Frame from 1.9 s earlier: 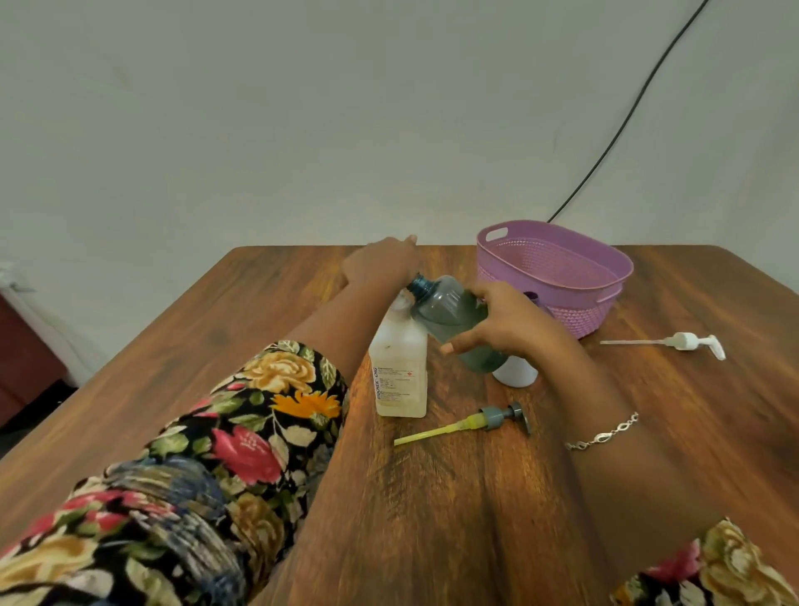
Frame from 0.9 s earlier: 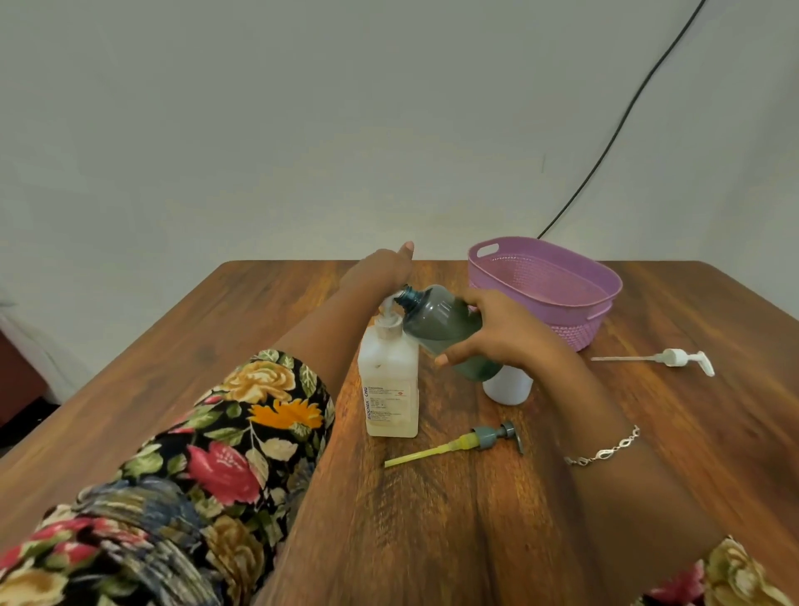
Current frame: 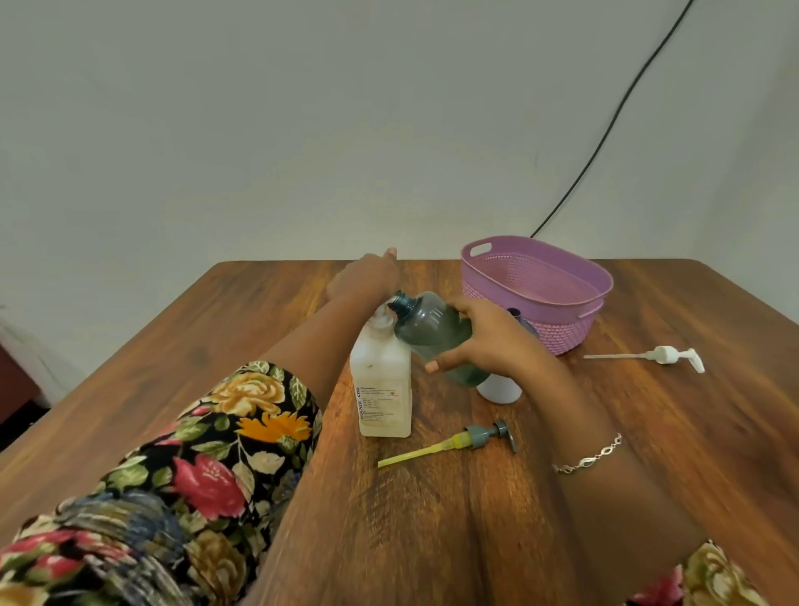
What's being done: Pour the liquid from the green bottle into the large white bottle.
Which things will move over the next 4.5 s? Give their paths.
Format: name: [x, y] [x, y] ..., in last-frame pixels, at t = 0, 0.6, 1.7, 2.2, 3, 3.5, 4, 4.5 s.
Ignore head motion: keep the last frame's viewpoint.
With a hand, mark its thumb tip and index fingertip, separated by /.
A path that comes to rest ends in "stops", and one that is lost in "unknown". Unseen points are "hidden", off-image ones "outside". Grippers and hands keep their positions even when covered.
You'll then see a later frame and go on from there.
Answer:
left hand: [391, 250]/[369, 280] [390, 249]/[376, 284] [395, 251]/[383, 294] [391, 262]/[383, 286] [388, 250]/[374, 262] [389, 266]/[379, 293] [388, 266]/[380, 301] [387, 269]/[381, 285]

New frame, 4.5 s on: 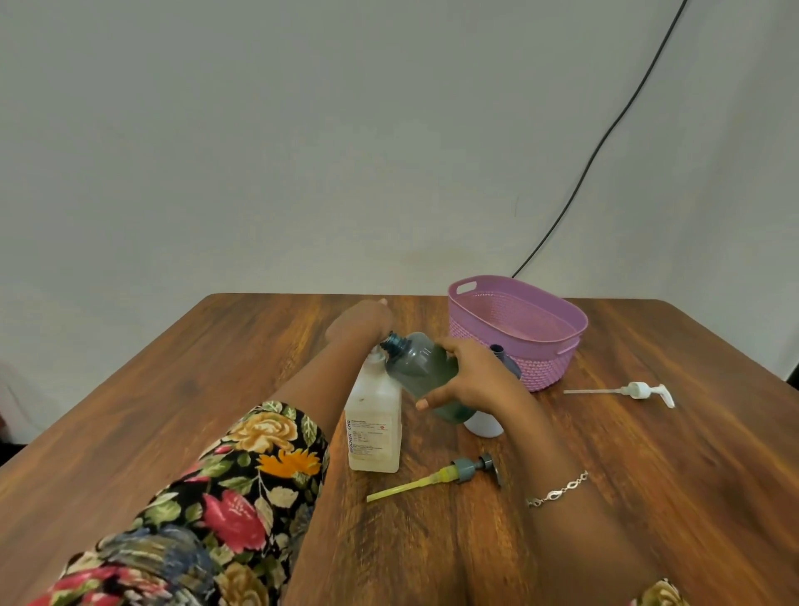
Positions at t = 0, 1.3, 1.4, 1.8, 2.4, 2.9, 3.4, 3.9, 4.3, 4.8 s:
left hand: [378, 306]/[371, 321] [391, 289]/[372, 314] [393, 281]/[376, 313] [386, 301]/[380, 318] [391, 289]/[378, 328] [392, 294]/[377, 322] [388, 292]/[371, 322] [376, 297]/[368, 303] [391, 281]/[376, 310] [382, 279]/[368, 297]

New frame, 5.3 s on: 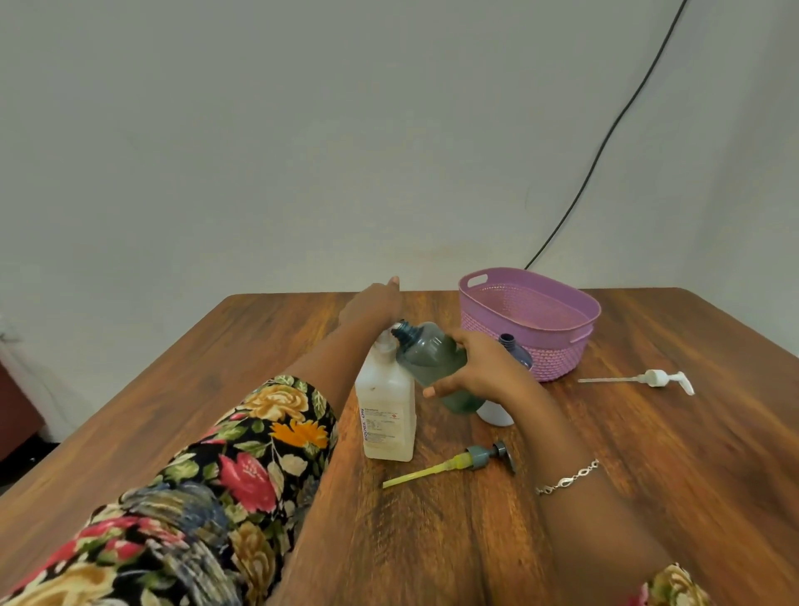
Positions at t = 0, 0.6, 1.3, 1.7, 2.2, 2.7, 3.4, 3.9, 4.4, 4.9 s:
left hand: [392, 279]/[378, 297] [396, 278]/[381, 297] [399, 273]/[381, 287] [393, 279]/[381, 295] [398, 281]/[389, 313] [394, 283]/[383, 316] [398, 278]/[385, 304] [398, 279]/[383, 311] stops

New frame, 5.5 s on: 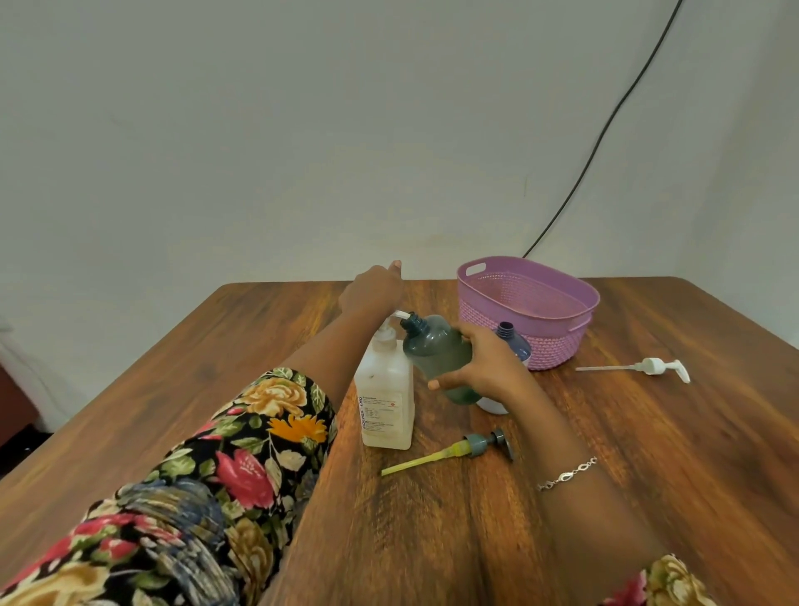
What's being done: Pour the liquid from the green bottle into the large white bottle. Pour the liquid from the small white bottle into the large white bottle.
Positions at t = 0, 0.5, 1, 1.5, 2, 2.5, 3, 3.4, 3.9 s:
dark green bottle: [442, 359] [447, 366] [450, 366] [484, 374] [579, 402] [623, 404] [612, 407] stops
left hand: [395, 260]/[386, 292] [372, 234]/[400, 273] [441, 339]/[408, 299] [519, 390]/[454, 340] [604, 415]/[569, 372] [647, 418]/[605, 371] [633, 422]/[593, 377] [614, 413]/[580, 370] [508, 375]/[484, 355]
right hand: [429, 382]/[444, 325] [432, 390]/[445, 341] [434, 388]/[448, 343] [467, 402]/[477, 345] [564, 431]/[575, 378] [612, 434]/[619, 377] [600, 438]/[609, 381] [600, 425]/[636, 365] [525, 399]/[570, 341]

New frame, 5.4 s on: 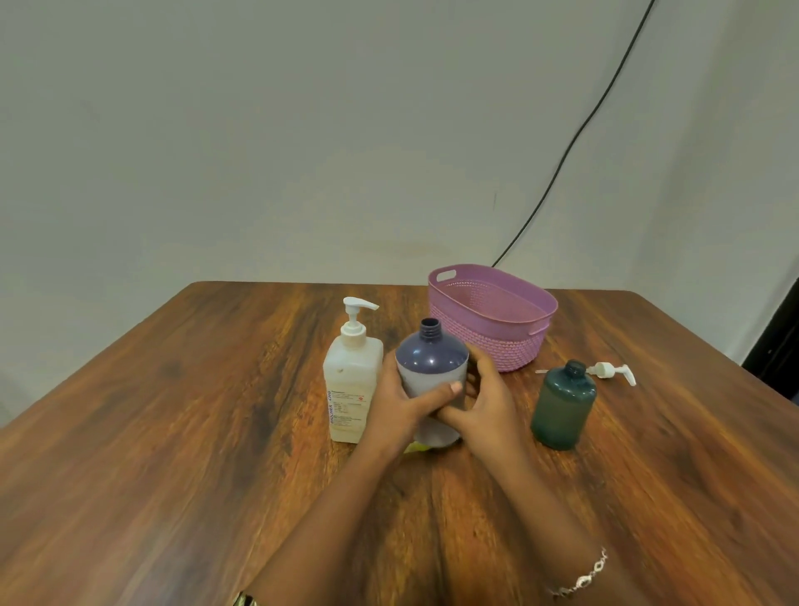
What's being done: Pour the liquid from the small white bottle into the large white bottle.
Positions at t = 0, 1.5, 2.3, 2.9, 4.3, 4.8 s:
small white bottle with purple top: [432, 385] [294, 412] [292, 408] [286, 392] [329, 377] [334, 376]
large white pump bottle: [352, 384] [352, 384] [349, 390] [350, 392] [389, 390] [389, 390]
left hand: [465, 391]/[429, 344] [333, 403]/[280, 372] [329, 399]/[279, 368] [323, 384]/[274, 352] [359, 367]/[326, 336] [368, 364]/[338, 331]
right hand: [424, 400]/[447, 342] [339, 339]/[382, 284] [342, 333]/[358, 284] [341, 334]/[338, 281] [346, 299]/[362, 326] [353, 289]/[376, 307]

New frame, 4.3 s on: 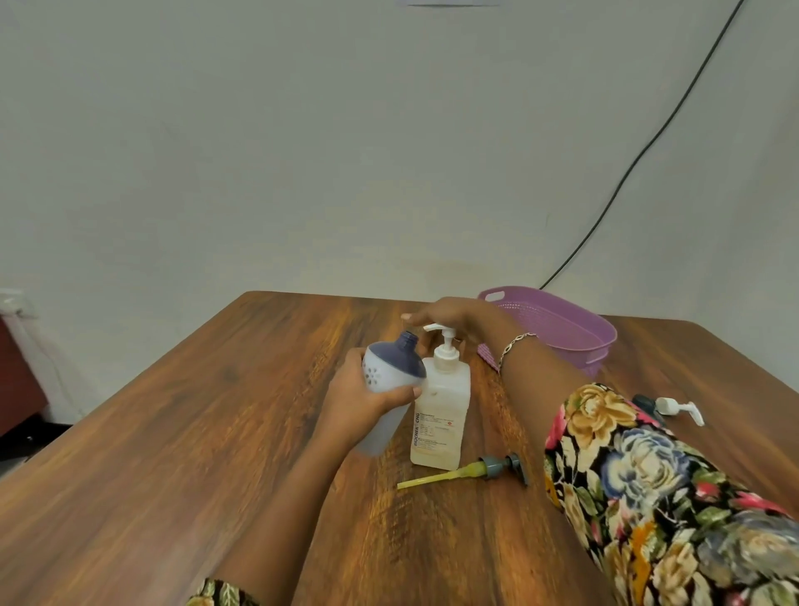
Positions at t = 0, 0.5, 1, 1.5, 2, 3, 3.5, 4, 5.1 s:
left hand: [415, 387]/[382, 354] [427, 385]/[394, 349] [427, 380]/[396, 345] [432, 384]/[401, 354] [429, 382]/[401, 354] [422, 378]/[399, 355] [422, 379]/[404, 355] [432, 382]/[405, 353] [428, 370]/[405, 342]
right hand: [401, 317]/[415, 345] [408, 307]/[428, 326] [408, 329]/[417, 336] [396, 315]/[414, 338] [397, 316]/[415, 343] [411, 330]/[416, 346] [404, 337]/[409, 341] [384, 317]/[397, 351] [401, 321]/[410, 340]

